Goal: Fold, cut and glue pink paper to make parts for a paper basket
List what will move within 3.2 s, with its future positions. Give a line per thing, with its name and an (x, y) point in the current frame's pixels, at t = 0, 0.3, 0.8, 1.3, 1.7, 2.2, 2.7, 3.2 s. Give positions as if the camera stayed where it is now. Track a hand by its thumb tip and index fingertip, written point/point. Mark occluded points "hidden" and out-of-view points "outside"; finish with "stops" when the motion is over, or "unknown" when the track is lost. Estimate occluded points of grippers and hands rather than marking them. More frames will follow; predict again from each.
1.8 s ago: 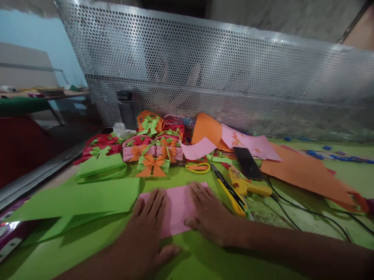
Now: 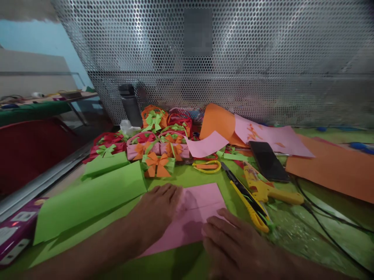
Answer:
folded pink paper sheet: (184, 218) (183, 223) (180, 225) (180, 220) (179, 218) (197, 217) (192, 223) (193, 231)
left hand: (172, 207)/(183, 194) (178, 212)/(184, 190) (158, 216)/(185, 197) (167, 203)/(180, 189) (159, 183)/(172, 167) (169, 198)/(182, 195) (163, 200)/(177, 204) (169, 203)/(181, 211)
right hand: (210, 257)/(203, 245) (208, 259)/(203, 243) (207, 262)/(201, 238) (207, 260)/(202, 240) (210, 243)/(198, 225) (206, 218)/(189, 209) (215, 208)/(198, 209) (213, 209)/(200, 209)

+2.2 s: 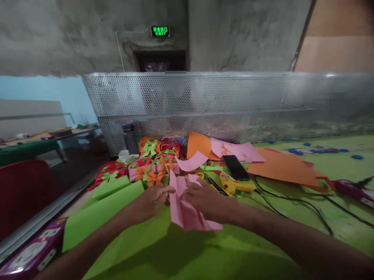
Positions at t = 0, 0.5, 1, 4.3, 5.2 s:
folded pink paper sheet: (188, 205) (185, 212) (187, 217) (185, 214) (184, 215)
left hand: (169, 193)/(177, 194) (165, 198)/(174, 199) (169, 200)/(177, 205) (161, 218)/(152, 235) (155, 223)/(158, 203)
right hand: (195, 206)/(183, 202) (201, 201)/(189, 205) (199, 201)/(191, 203) (208, 219)/(201, 206) (210, 222)/(203, 210)

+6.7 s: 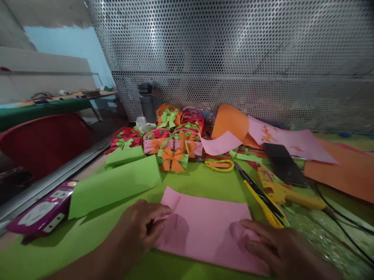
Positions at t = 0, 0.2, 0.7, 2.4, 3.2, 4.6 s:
folded pink paper sheet: (206, 229) (205, 229) (209, 230) (215, 234) (213, 232) (201, 231)
left hand: (161, 218)/(172, 216) (162, 217)/(173, 218) (162, 216)/(172, 219) (210, 260)/(212, 224) (207, 249)/(210, 223) (193, 231)/(196, 217)

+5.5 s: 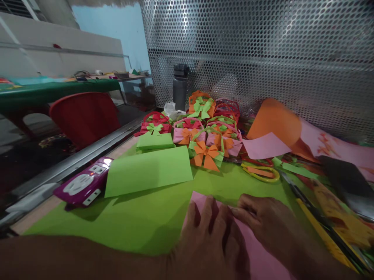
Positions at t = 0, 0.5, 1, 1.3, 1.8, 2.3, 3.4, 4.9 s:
folded pink paper sheet: (243, 243) (243, 244) (244, 246) (245, 248) (244, 245) (242, 245) (247, 252) (246, 225)
left hand: (239, 247)/(235, 225) (237, 244)/(235, 224) (235, 249)/(236, 223) (237, 254)/(236, 228) (235, 247)/(235, 222) (232, 249)/(234, 222) (230, 260)/(233, 222) (248, 253)/(239, 211)
right hand: (231, 206)/(247, 222) (233, 206)/(246, 221) (234, 205)/(244, 220) (234, 204)/(243, 220) (236, 206)/(240, 220) (236, 205)/(240, 219) (236, 205)/(241, 214) outside/(242, 232)

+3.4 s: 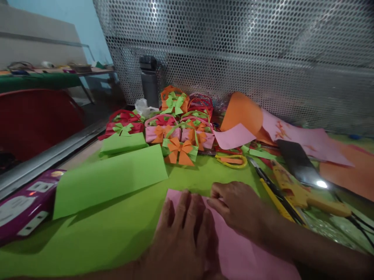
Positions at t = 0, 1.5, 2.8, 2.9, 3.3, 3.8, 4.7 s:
folded pink paper sheet: (221, 237) (218, 213) (215, 213) (216, 213) (215, 216) (223, 217) (224, 219)
left hand: (207, 249)/(209, 213) (220, 239)/(213, 202) (195, 227)/(203, 197) (188, 225)/(197, 197) (150, 224)/(165, 197) (208, 248)/(203, 263) (213, 256)/(203, 267)
right hand: (211, 196)/(215, 204) (222, 275)/(216, 220) outside/(217, 226) outside/(216, 225) outside/(219, 228) outside/(221, 229) outside/(216, 224)

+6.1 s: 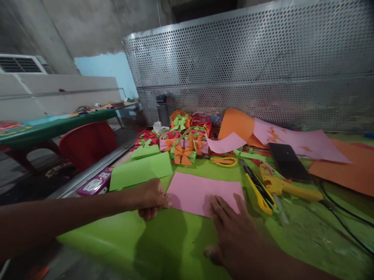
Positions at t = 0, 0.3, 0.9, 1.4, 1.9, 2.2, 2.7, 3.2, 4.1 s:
folded pink paper sheet: (204, 196) (204, 196) (192, 190) (190, 192) (190, 190) (190, 189) (190, 190) (189, 191) (192, 186)
left hand: (172, 207)/(158, 210) (160, 202)/(145, 206) (208, 216)/(213, 185) (202, 219)/(211, 191) (202, 223)/(211, 189) (199, 223)/(211, 190) (195, 205)/(208, 194) (198, 210)/(211, 196) (205, 201)/(219, 187)
right hand: (199, 246)/(205, 204) (199, 247)/(205, 206) (201, 238)/(201, 211) (211, 208)/(216, 190) (234, 200)/(231, 198) (238, 215)/(229, 205) (223, 202)/(216, 195) (211, 212)/(218, 197) (214, 202)/(214, 209)

